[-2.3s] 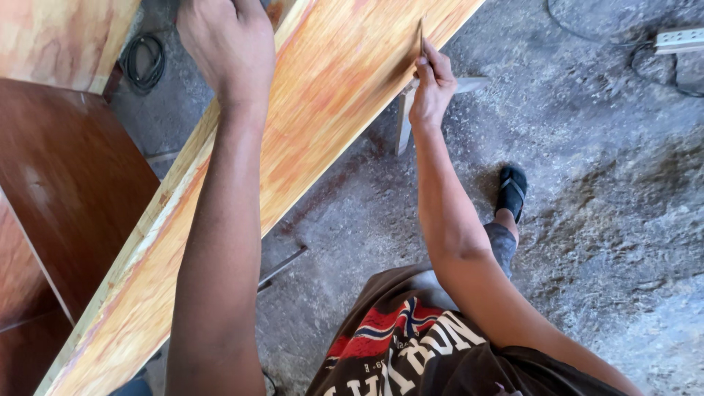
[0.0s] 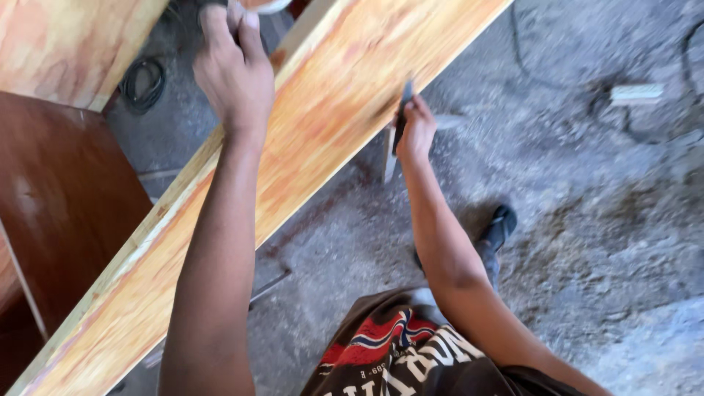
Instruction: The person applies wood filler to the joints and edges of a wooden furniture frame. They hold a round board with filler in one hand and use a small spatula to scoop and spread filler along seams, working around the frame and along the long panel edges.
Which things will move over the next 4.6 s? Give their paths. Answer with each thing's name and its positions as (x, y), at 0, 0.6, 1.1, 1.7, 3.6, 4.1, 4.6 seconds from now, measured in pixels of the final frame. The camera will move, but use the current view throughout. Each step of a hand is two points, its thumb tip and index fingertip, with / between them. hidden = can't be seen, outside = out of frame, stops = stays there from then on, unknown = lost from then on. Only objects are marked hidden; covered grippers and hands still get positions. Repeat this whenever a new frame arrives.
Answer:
round white board with orange filler: (267, 4) outside (190, 24) outside hidden hidden hidden
small black-handled spatula: (406, 99) outside outside outside outside outside outside
left hand: (247, 16)/(233, 22) (209, 29)/(206, 34) (177, 69)/(191, 75) outside unknown
right hand: (410, 99)/(406, 83) outside outside outside outside outside outside

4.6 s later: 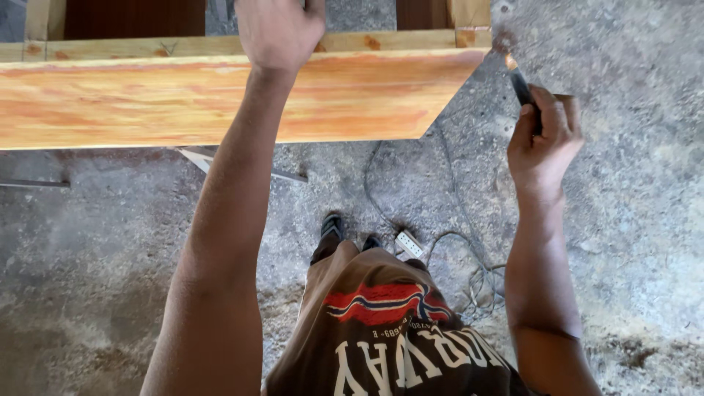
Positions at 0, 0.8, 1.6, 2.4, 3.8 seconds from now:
small black-handled spatula: (521, 88) (547, 59) (522, 44) (529, 44) hidden
right hand: (534, 111)/(530, 95) (568, 80)/(559, 64) (559, 63)/(542, 50) (555, 42)/(527, 44) (554, 35)/(534, 26)

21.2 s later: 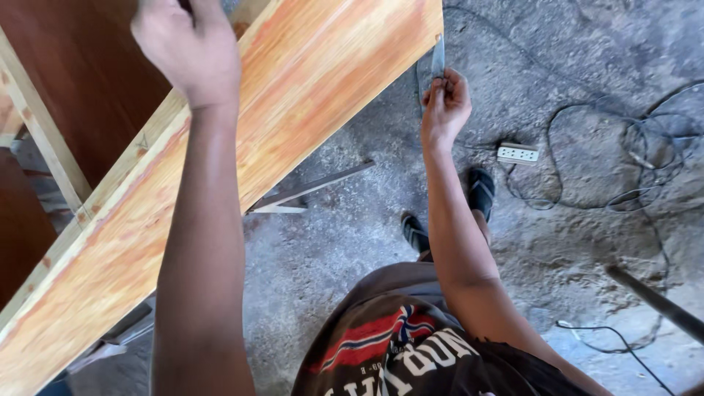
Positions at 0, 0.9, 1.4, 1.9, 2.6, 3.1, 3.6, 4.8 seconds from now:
small black-handled spatula: (438, 66) (427, 41) (425, 38) (403, 62) (421, 73) (409, 67) (517, 207) (340, 155)
right hand: (441, 56)/(442, 46) (426, 39)/(436, 16) (419, 35)/(426, 13) (412, 58)/(415, 37) (421, 61)/(433, 37) (418, 56)/(422, 34) (523, 202)/(520, 190) (352, 153)/(336, 145)

